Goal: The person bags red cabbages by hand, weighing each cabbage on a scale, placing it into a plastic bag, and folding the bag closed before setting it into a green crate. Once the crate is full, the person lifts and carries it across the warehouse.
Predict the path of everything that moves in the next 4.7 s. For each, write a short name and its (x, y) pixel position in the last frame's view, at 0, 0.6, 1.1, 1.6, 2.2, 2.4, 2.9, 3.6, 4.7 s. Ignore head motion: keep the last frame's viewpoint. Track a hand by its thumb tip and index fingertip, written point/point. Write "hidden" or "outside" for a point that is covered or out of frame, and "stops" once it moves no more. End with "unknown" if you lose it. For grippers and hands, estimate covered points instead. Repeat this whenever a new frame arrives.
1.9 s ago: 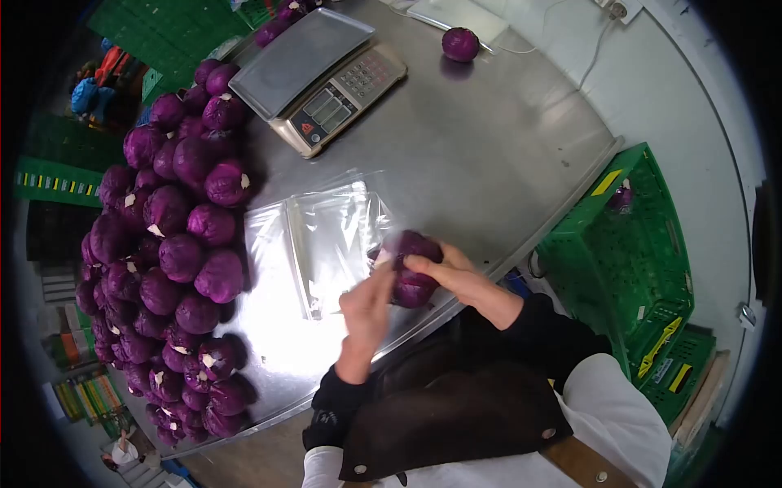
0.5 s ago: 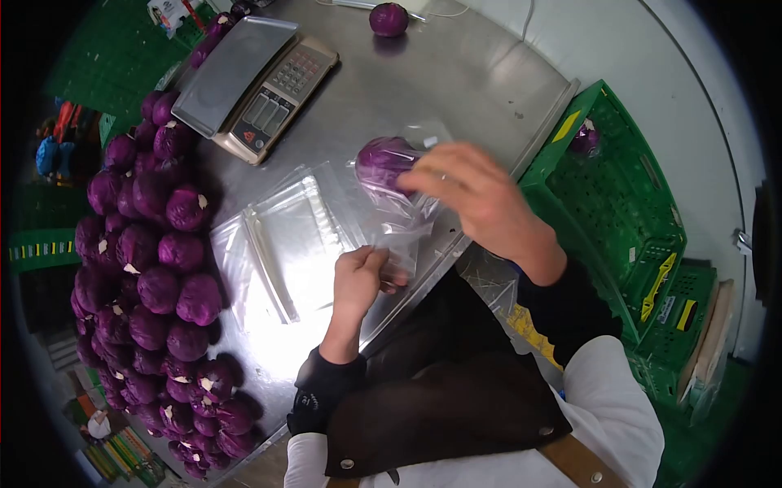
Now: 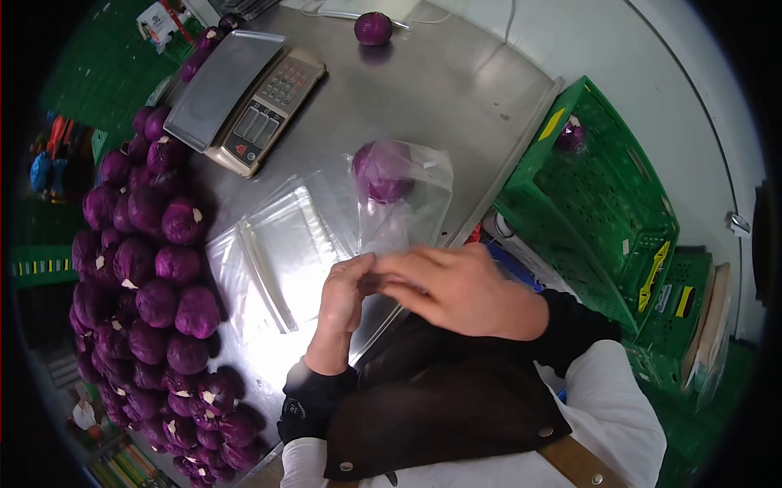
red cabbage: (382, 171) (382, 171) (382, 171) (385, 180) (411, 232) (418, 227) (420, 229) (411, 228) (568, 178)
clear plastic bag: (401, 201) (407, 203) (405, 209) (394, 214) (416, 231) (424, 230) (424, 231) (406, 232) (569, 178)
thin plastic seal strip: hidden (441, 203) (520, 266) hidden hidden hidden hidden hidden hidden
left hand: (363, 251)/(391, 257) (362, 248)/(391, 255) (356, 255)/(387, 262) (346, 272)/(326, 235) (348, 224)/(365, 236) (356, 221)/(364, 216) (357, 193)/(368, 201) (416, 228)/(403, 196) (153, 293)/(128, 305)
right hand: (396, 287)/(394, 261) (388, 267)/(390, 259) (622, 296)/(617, 279) (451, 236)/(446, 227) (481, 214)/(478, 225) (493, 215)/(488, 222) (488, 220)/(493, 223) (423, 228)/(424, 189) (573, 149)/(562, 147)

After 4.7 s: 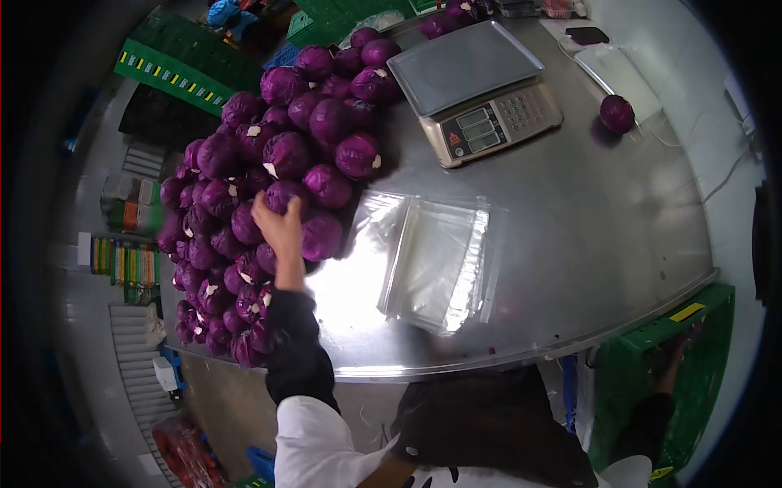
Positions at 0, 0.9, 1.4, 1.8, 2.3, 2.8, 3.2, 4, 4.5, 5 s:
red cabbage: (285, 199) (439, 295) (519, 325) (429, 315) (530, 265) (568, 248) (563, 256) (563, 256) (563, 256) (531, 340)
clear plastic bag: hidden hidden (438, 261) (446, 260) (537, 258) (571, 280) (557, 300) (550, 310) (552, 303) (541, 338)
thin plastic seal strip: hidden hidden hidden hidden hidden hidden (495, 346) (526, 430) hidden hidden
left hand: (295, 200)/(263, 192) (378, 255)/(407, 255) (453, 293)/(437, 287) (417, 282)/(432, 284) (499, 282)/(508, 260) (526, 300)/(497, 238) (478, 316)/(483, 322) (475, 330)/(489, 329) (485, 332)/(505, 321) (474, 307)/(472, 318)
right hand: (685, 339)/(679, 329) (454, 311)/(440, 255) (549, 330)/(527, 306) (445, 312)/(427, 293) (546, 297)/(570, 272) (559, 294)/(560, 264) (520, 358)/(520, 345) outside (558, 342)/(559, 328) (588, 333)/(579, 348)

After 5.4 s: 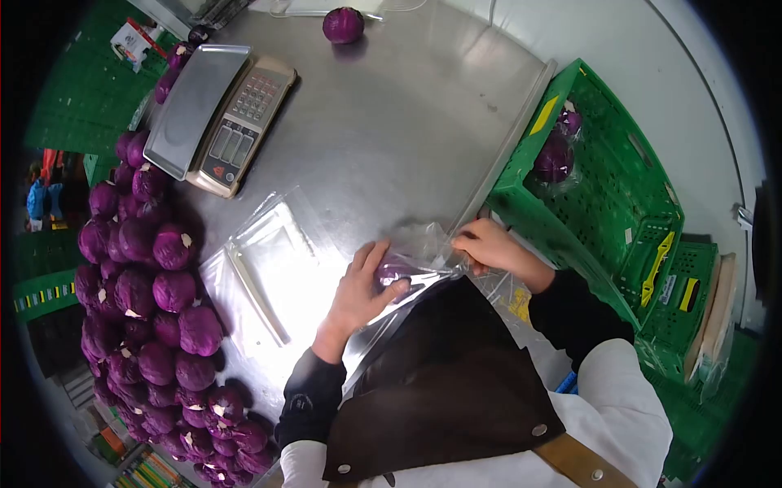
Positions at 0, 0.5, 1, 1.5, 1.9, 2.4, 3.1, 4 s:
red cabbage: (398, 268) (420, 273) (583, 201) hidden hidden hidden (536, 184) (536, 184)
red cabbage: (199, 331) (199, 331) (199, 331) (199, 331) (201, 330) (253, 347) (368, 287) (377, 263)
clear plastic bag: (413, 259) (423, 274) (583, 201) hidden hidden hidden (539, 189) (539, 189)
clear plastic bag: hidden hidden hidden hidden hidden hidden (277, 273) (303, 226)
left hand: (400, 285)/(382, 244) (412, 266)/(399, 233) (498, 221)/(500, 212) (206, 367)/(209, 366) (188, 351)/(203, 332) (222, 370)/(227, 355) (297, 280)/(291, 287) (320, 266)/(315, 258)
right hand: (449, 234)/(458, 245) (433, 251)/(409, 221) (596, 203)/(585, 197) (564, 151)/(573, 148) (182, 327)/(192, 315) (269, 355)/(237, 316) (396, 262)/(360, 253) (376, 220)/(376, 228)

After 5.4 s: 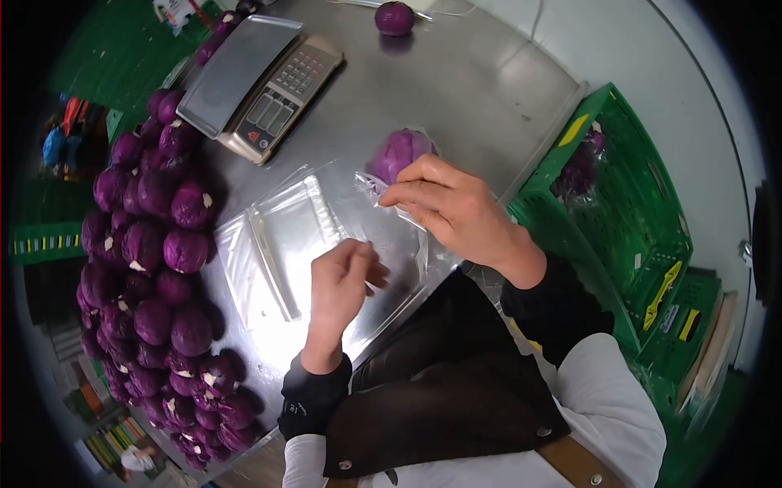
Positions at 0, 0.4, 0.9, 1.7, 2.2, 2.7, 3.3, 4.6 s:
red cabbage: (404, 159) (413, 160) (414, 160) (414, 160) (414, 160) (409, 198) (415, 229) (433, 246)
clear plastic bag: (397, 201) (422, 182) (435, 195) (430, 198) (430, 201) (412, 213) (414, 225) (432, 245)
thin plastic seal strip: hidden hidden (461, 244) (641, 249) hidden hidden hidden hidden
left hand: (368, 243)/(378, 259) (382, 187)/(411, 209) (406, 255)/(410, 251) (393, 269)/(380, 240) (377, 246)/(354, 205) (316, 233)/(328, 233) (313, 233)/(327, 237) (426, 237)/(412, 213)
right hand: (409, 216)/(393, 199) (416, 230)/(409, 201) (430, 281)/(427, 267) (639, 275)/(636, 271) (486, 172)/(494, 136) (494, 207)/(493, 196) (469, 216)/(455, 225) (478, 241)/(466, 198)

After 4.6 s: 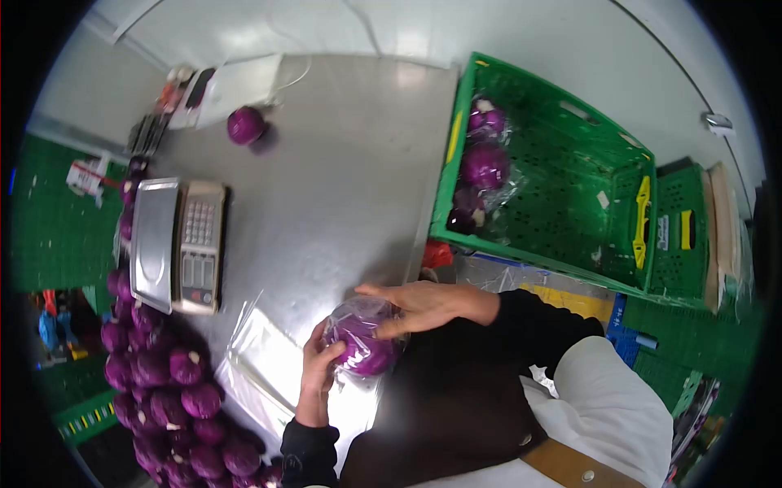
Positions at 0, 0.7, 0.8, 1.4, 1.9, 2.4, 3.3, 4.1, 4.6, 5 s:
red cabbage: (363, 337) (541, 142) (532, 137) (527, 142) stops
red cabbage: (202, 400) (202, 400) (202, 400) (206, 396) (230, 410) (337, 319) (286, 397) (303, 399) (226, 458) (264, 284)
red cabbage: (167, 406) (167, 406) (167, 406) (167, 406) (167, 406) (167, 406) (262, 436) (239, 407) (197, 466) (227, 422)
clear plastic bag: (362, 337) (540, 142) (531, 137) (528, 146) stops
clear plastic bag: hidden hidden hidden hidden hidden (267, 368) (244, 367) (258, 361) (191, 438) (249, 312)
left hand: (346, 342)/(336, 313) (380, 291)/(378, 274) (348, 308)/(349, 296) (186, 397)/(203, 419) (220, 442)/(216, 418) (311, 353)/(302, 365) (251, 417)/(253, 408) (264, 402)/(267, 389) outside/(207, 475) (246, 354)/(243, 334)
right hand: (378, 339)/(365, 287) (565, 135)/(557, 137) (555, 129)/(552, 131) (540, 106)/(545, 94) (246, 368)/(229, 351) (339, 312)/(325, 316) (270, 393)/(274, 390) (286, 384)/(285, 389) (211, 468)/(205, 442) (253, 286)/(251, 264)

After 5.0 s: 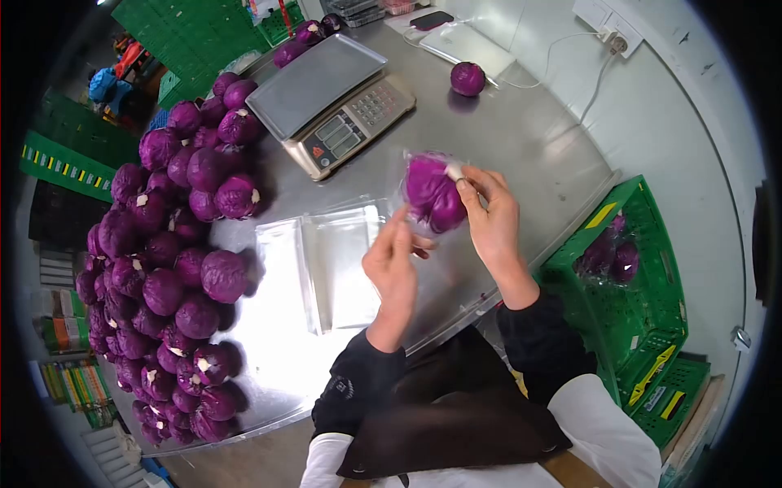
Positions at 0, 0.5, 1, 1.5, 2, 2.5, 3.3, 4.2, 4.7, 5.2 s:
red cabbage: (435, 193) (450, 231) (426, 250) (426, 250) (426, 250) (426, 250) (428, 264) (429, 285) (617, 293) (606, 281)
clear plastic bag: (428, 199) (460, 236) (443, 265) (434, 272) (432, 275) (434, 285) (437, 265) (433, 287) (616, 287) (602, 283)
thin plastic seal strip: hidden hidden hidden (433, 320) (547, 299) hidden hidden hidden hidden hidden
left hand: (403, 225)/(409, 210) (449, 292)/(414, 248) (410, 317)/(423, 322) (396, 321)/(403, 321) (403, 325)/(404, 310) (379, 330)/(369, 311) (363, 263)/(371, 273) (427, 316)/(415, 251) (612, 282)/(605, 262) (532, 284)/(528, 277)
right hand: (461, 184)/(468, 170) (464, 271)/(459, 263) (458, 322)/(446, 310) (422, 344)/(425, 333) (609, 335)/(609, 330) (494, 281)/(483, 250) (492, 232)/(483, 248) (431, 266)/(428, 243) (647, 305)/(628, 282) (624, 287)/(608, 280)

